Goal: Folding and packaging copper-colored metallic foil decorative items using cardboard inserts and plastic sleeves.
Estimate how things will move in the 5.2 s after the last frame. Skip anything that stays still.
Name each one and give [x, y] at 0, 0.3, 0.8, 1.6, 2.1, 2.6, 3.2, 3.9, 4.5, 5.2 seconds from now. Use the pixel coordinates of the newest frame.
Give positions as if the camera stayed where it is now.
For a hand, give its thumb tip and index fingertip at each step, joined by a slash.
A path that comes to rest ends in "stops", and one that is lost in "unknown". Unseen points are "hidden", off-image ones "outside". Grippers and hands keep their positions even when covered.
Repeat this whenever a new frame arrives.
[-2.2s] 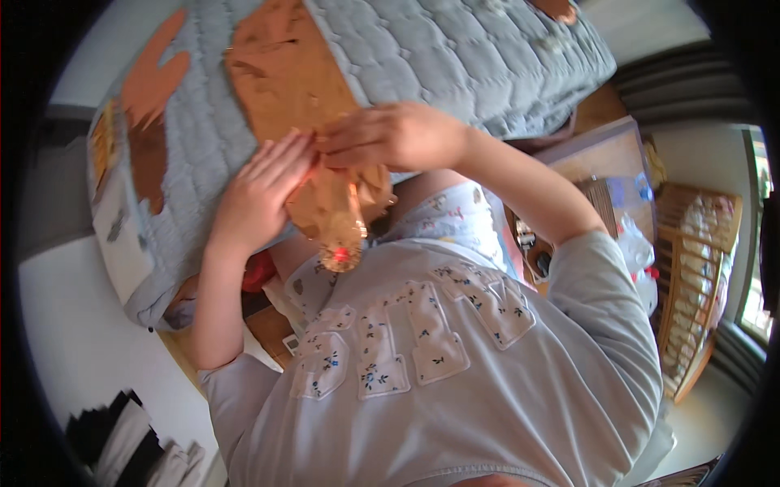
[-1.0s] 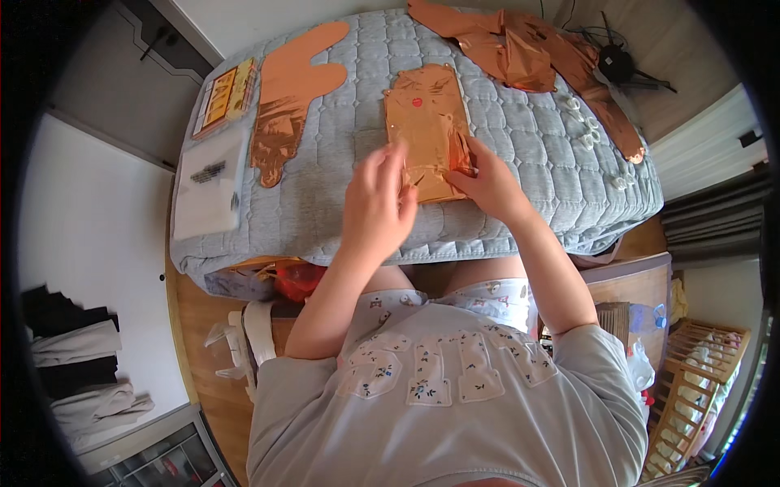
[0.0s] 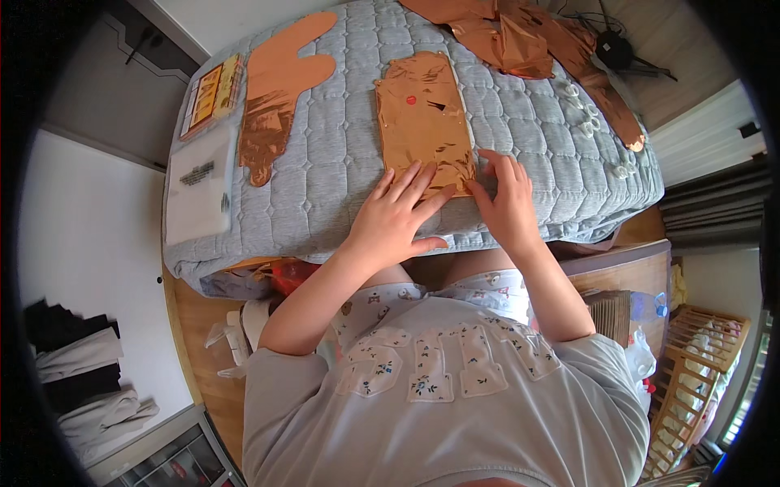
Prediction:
copper foil balloon: [424, 124] [424, 124] [425, 127] [421, 139] [423, 140] [421, 146] [426, 154] [424, 153] [419, 121] [414, 125]
left hand: [442, 243]/[450, 190] [442, 244]/[447, 188] [398, 230]/[408, 201] [392, 225]/[397, 220] [400, 244]/[404, 189] [408, 237]/[397, 154] [384, 202]/[405, 169] [392, 196]/[404, 170] [406, 155]/[378, 117] [396, 139]/[378, 84]
right hand: [477, 184]/[483, 157] [469, 213]/[461, 194] [471, 218]/[461, 196] [483, 219]/[473, 213] [475, 227]/[473, 205] [460, 232]/[455, 152] [467, 192]/[456, 170] [463, 197]/[445, 169] [440, 129]/[450, 123] [431, 131]/[450, 119]

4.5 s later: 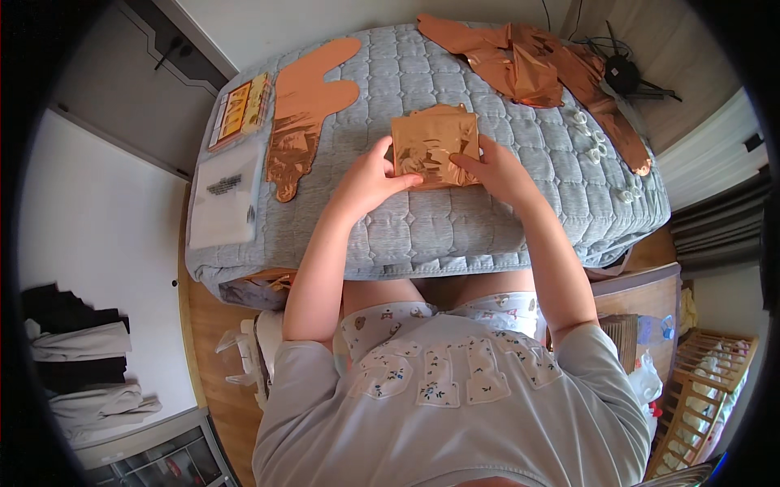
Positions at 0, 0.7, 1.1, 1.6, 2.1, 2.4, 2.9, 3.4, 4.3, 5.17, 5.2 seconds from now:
copper foil balloon: [435, 149] [431, 152] [438, 149] [443, 151] [444, 150] [446, 151] [433, 153] [432, 155] [436, 188] [447, 181] [448, 180]
left hand: [422, 180]/[398, 143] [413, 165]/[397, 112] [444, 182]/[441, 136] [447, 188]/[443, 139] [445, 189]/[442, 140] [445, 188]/[443, 140] [416, 197]/[402, 133] [404, 207]/[392, 133] [436, 253]/[448, 199] [439, 159]/[447, 124] [441, 161]/[449, 126]
right hand: [454, 156]/[463, 151] [446, 158]/[464, 147] [462, 159]/[475, 135] [479, 184]/[476, 150] [471, 191]/[462, 151] [468, 194]/[458, 136] [468, 198]/[455, 133] [470, 198]/[455, 133] [487, 234]/[461, 169] [462, 153]/[468, 177] [463, 154]/[470, 177]

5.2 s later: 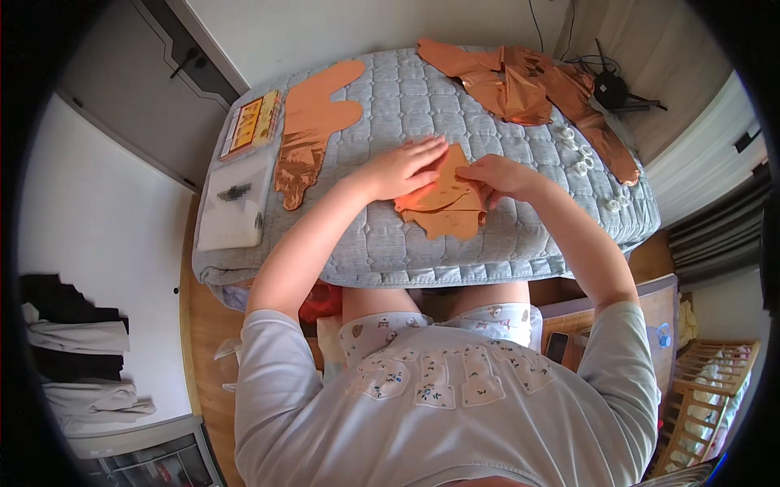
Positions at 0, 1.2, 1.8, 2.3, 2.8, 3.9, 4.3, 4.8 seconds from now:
left hand: [435, 177]/[444, 145] [436, 183]/[445, 156] [437, 181]/[447, 157] [433, 170]/[449, 153] [450, 180]/[459, 159] [439, 187]/[460, 160] [446, 180]/[460, 153] [449, 177]/[460, 152]
right hand: [456, 170]/[463, 192] [467, 170]/[454, 162] [469, 175]/[459, 166] [469, 181]/[461, 173] [469, 183]/[459, 174] [468, 195]/[466, 187] [458, 182]/[455, 174] [458, 184]/[456, 166]

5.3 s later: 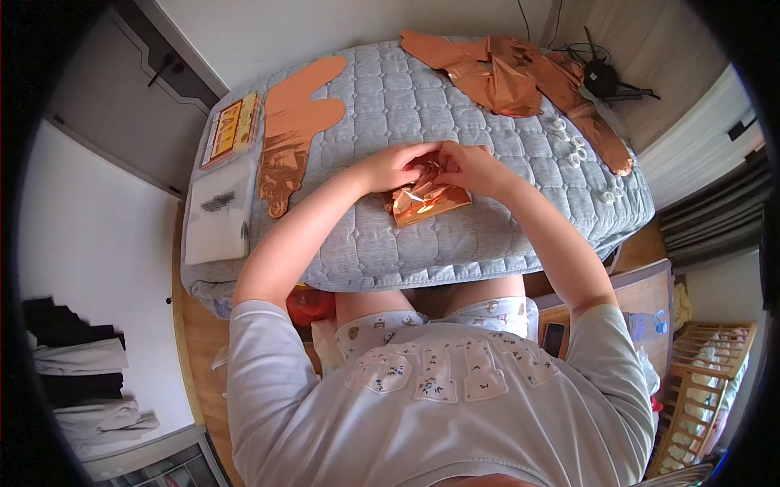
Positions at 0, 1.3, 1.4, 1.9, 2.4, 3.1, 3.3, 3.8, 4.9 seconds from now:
copper foil balloon: [430, 195] [431, 203] [432, 203] [442, 200] [442, 200] [449, 205] [443, 213] [445, 209] [443, 205]
left hand: [426, 169]/[440, 143] [413, 201]/[427, 167] [412, 202]/[428, 166] unknown
right hand: [437, 179]/[439, 161] [449, 195]/[443, 182] [451, 206]/[443, 194] [457, 170]/[454, 163] [455, 179]/[458, 165] [460, 211]/[452, 192] [456, 210]/[451, 191] [465, 232]/[450, 187] [457, 208]/[454, 198]

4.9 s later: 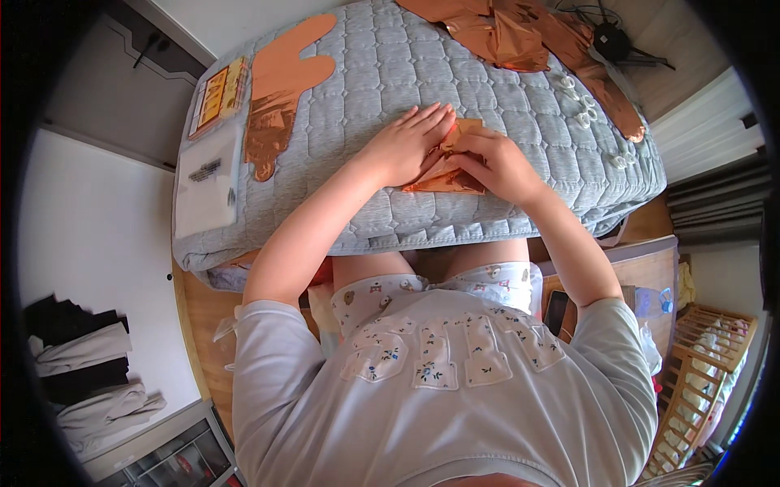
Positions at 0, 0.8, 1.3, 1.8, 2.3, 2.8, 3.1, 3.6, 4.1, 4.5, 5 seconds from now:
copper foil balloon: [444, 161] [440, 155] [444, 158] [437, 157] [436, 152] [443, 156] [444, 178] [414, 172] [428, 64] [414, 69] [417, 71]
left hand: [442, 150]/[453, 114] [407, 189]/[430, 137] [403, 189]/[430, 142] [410, 207]/[435, 164] [412, 207]/[432, 162] [421, 216]/[434, 170] [419, 218]/[436, 191] [377, 192]/[385, 143] [250, 93]/[238, 93] [240, 97]/[233, 106] [214, 73]/[211, 75]
right hand: [458, 164]/[456, 154] [452, 159]/[451, 150] [451, 158]/[450, 150] [436, 151]/[437, 147] [433, 152]/[434, 146] [467, 210]/[453, 160] [481, 219]/[456, 178] [450, 179]/[439, 162] [453, 70]/[446, 63] [437, 72]/[428, 67] [432, 70]/[425, 64]

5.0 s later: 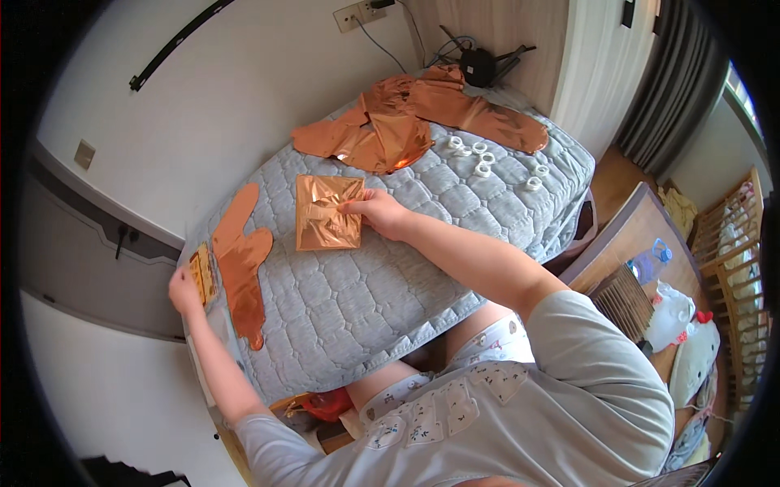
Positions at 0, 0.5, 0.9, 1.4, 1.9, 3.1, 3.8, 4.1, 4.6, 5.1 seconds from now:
copper foil balloon: [329, 213] [459, 124] [452, 152] [402, 184] [356, 217] [385, 248] [382, 259] stops
cardboard insert with yellow printed front: [201, 274] [383, 249] [394, 269] [381, 265] [378, 263] [371, 260] stops
left hand: [182, 265]/[181, 266] [325, 251]/[320, 248] [370, 284]/[371, 252] [387, 287]/[352, 247] [383, 285]/[342, 237] [388, 278]/[366, 230] [390, 281]/[367, 234] [392, 285]/[371, 235] [395, 290]/[378, 240] [393, 294]/[391, 250]
right hand: [339, 207]/[333, 203] [474, 131]/[468, 129] [462, 145]/[460, 141] [416, 172]/[408, 176] [367, 204]/[360, 209] [387, 238]/[386, 213] [392, 255]/[365, 221] [393, 268]/[371, 225] [420, 280]/[375, 218] [429, 278]/[373, 219]

